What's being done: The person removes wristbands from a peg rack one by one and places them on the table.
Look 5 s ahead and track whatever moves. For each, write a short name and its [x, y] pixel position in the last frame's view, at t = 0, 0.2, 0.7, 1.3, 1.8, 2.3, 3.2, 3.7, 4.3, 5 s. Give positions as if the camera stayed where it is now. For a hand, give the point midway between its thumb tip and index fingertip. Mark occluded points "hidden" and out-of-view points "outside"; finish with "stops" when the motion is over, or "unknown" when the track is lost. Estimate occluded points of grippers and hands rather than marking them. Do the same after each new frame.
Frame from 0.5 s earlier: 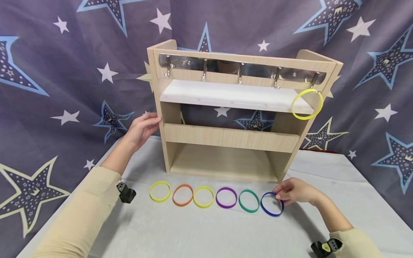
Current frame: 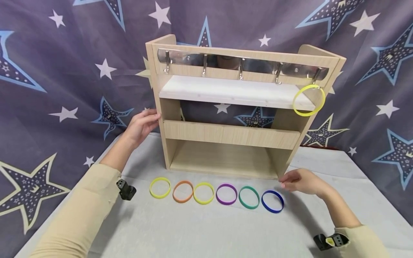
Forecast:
yellow wristband: [309, 100] [309, 100] [309, 100] [309, 100] [309, 100] [309, 100] [309, 100] [306, 99] [304, 97] [300, 115]
right hand: [275, 184] [277, 179] [281, 166] [292, 153] [295, 142] [304, 127] [306, 115] [306, 110] [308, 105] [304, 118]

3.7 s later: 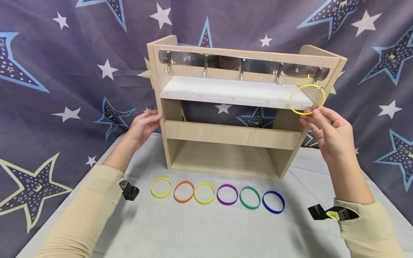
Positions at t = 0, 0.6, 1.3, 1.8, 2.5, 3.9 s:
yellow wristband: [307, 100] [305, 98] [301, 115] [301, 131] [299, 141] [292, 188]
right hand: [306, 110] [308, 105] [305, 118] [307, 132] [304, 142] [294, 181]

